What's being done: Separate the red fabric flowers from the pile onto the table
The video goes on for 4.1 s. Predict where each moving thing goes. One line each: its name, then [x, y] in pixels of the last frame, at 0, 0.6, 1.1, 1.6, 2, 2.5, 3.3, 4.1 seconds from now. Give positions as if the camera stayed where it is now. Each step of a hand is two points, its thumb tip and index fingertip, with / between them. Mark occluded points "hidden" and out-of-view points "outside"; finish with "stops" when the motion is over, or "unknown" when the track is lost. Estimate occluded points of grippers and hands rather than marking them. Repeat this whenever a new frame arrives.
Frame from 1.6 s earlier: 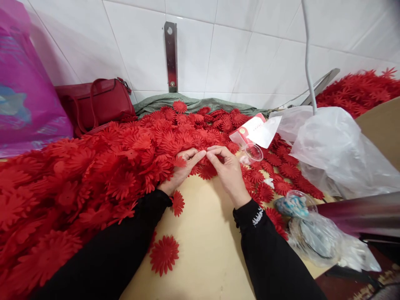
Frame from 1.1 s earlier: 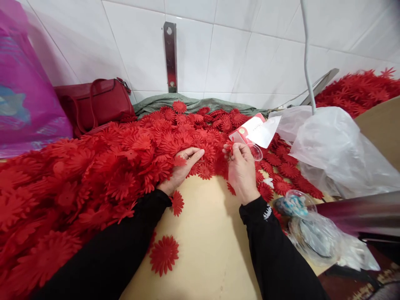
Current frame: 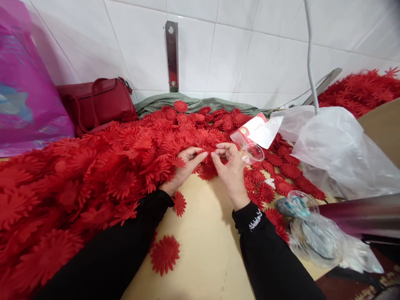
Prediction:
red fabric flower: [209, 152] [211, 154] [226, 152] hidden hidden hidden hidden hidden
left hand: [211, 153]/[207, 156] [211, 155]/[206, 160] [206, 149]/[204, 153] [209, 153]/[207, 153] [206, 151]/[205, 155] [208, 152]/[204, 157] [204, 152]/[201, 141] [205, 153]/[204, 153]
right hand: [214, 153]/[217, 148] [215, 152]/[214, 154] [232, 152]/[230, 149] [212, 153]/[212, 154] [211, 153]/[214, 148] [210, 154]/[209, 150] [225, 157]/[220, 150] [207, 158]/[205, 153]

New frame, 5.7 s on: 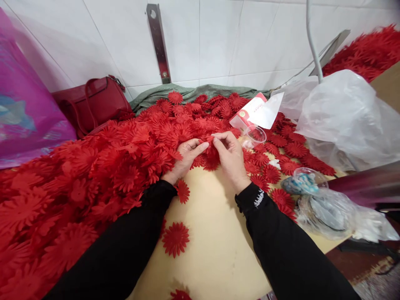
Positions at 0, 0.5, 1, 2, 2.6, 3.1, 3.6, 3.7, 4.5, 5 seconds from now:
red fabric flower: [209, 140] [221, 136] hidden hidden hidden hidden hidden hidden hidden hidden
red fabric flower: hidden hidden hidden hidden hidden [204, 140] [215, 138] [228, 133] hidden hidden
left hand: [210, 144]/[206, 146] [199, 139]/[198, 135] [211, 143]/[210, 139] [210, 143]/[207, 144] [213, 143]/[212, 148] [207, 140]/[201, 148] [207, 139]/[200, 150] [209, 141]/[201, 151] [207, 140]/[206, 140] [209, 144]/[203, 137]
right hand: [216, 138]/[215, 140] [237, 126]/[225, 135] [212, 139]/[214, 143] [220, 130]/[222, 146] [217, 132]/[220, 145] [207, 142]/[209, 141] [221, 134]/[223, 140] [230, 130]/[231, 135] [213, 140]/[217, 134] [209, 144]/[208, 139]

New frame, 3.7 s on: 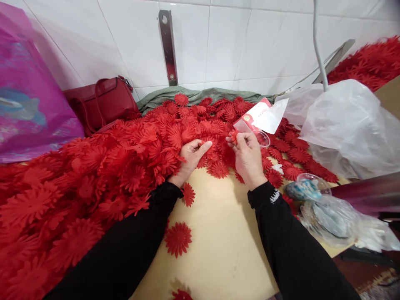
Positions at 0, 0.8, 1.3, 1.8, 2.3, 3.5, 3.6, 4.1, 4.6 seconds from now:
red fabric flower: hidden [214, 143] [208, 141] [209, 141] [223, 138] hidden hidden hidden hidden
red fabric flower: hidden hidden hidden hidden hidden [204, 136] [202, 134] [209, 141] [215, 143]
left hand: [215, 143]/[206, 153] [211, 143]/[210, 143] [214, 146]/[208, 140] [212, 142]/[207, 147] [207, 139]/[205, 135] [209, 141]/[206, 148] [205, 139]/[205, 145] [212, 143]/[208, 147] [217, 147]/[211, 152]
right hand: [235, 133]/[236, 139] [218, 143]/[222, 137] [214, 146]/[212, 141] [214, 145]/[213, 145] [228, 134]/[226, 137] [232, 137]/[232, 141] [229, 141]/[228, 145] [213, 144]/[213, 141] [222, 141]/[223, 142]

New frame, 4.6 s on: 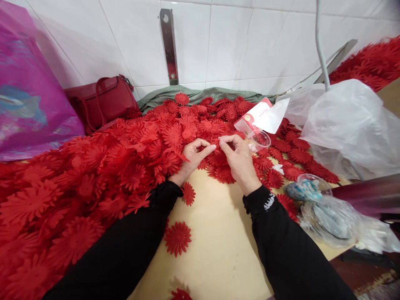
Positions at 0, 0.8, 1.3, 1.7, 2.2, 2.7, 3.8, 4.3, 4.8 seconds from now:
red fabric flower: hidden [213, 140] [213, 140] [217, 143] [229, 136] hidden hidden hidden hidden
red fabric flower: hidden hidden hidden hidden hidden [211, 141] [228, 139] [226, 138] hidden
left hand: [218, 147]/[212, 151] [214, 143]/[211, 146] [216, 144]/[211, 150] [218, 147]/[214, 151] [224, 158]/[219, 150] [212, 144]/[210, 145] [214, 143]/[209, 149] [201, 142]/[200, 145] [206, 141]/[207, 143]
right hand: [223, 140]/[224, 141] [215, 146]/[216, 136] [215, 144]/[217, 145] [218, 143]/[223, 144] [235, 133]/[237, 131] [216, 147]/[220, 136] [232, 136]/[234, 138] [224, 143]/[230, 131] [224, 146]/[221, 137]

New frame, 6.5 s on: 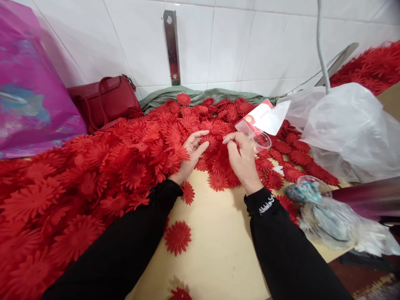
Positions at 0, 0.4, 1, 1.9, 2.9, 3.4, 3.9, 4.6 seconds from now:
red fabric flower: hidden [212, 142] [216, 143] [228, 134] hidden hidden hidden hidden
red fabric flower: hidden hidden hidden hidden [211, 148] [220, 145] [221, 139] hidden
right hand: [231, 143]/[225, 145] [213, 146]/[216, 139] [219, 142]/[220, 141] [236, 134]/[236, 131] [214, 146]/[214, 144] [223, 140]/[224, 142] [224, 138]/[231, 135] [218, 143]/[222, 138]

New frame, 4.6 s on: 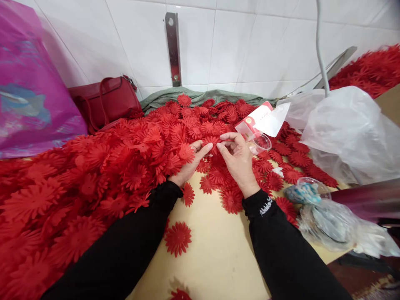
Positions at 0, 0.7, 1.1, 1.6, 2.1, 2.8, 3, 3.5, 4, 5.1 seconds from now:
red fabric flower: [212, 144] [214, 145] [225, 139] hidden hidden hidden hidden hidden hidden hidden
red fabric flower: hidden hidden hidden hidden hidden hidden hidden [210, 144] [222, 144] hidden
left hand: [214, 145]/[212, 150] [216, 148]/[214, 152] [224, 153]/[215, 164] [212, 143]/[208, 150] [212, 144]/[206, 153] [203, 136]/[199, 141] [207, 138]/[201, 144] [214, 144]/[209, 152] [221, 151]/[212, 152] [213, 146]/[210, 150]
right hand: [218, 144]/[222, 139] [218, 143]/[220, 144] [231, 138]/[235, 134] [215, 147]/[222, 138] [216, 146]/[215, 149] [222, 142]/[227, 139] [211, 161]/[214, 164] [214, 148]/[216, 147] [227, 142]/[231, 144] [217, 148]/[220, 140]

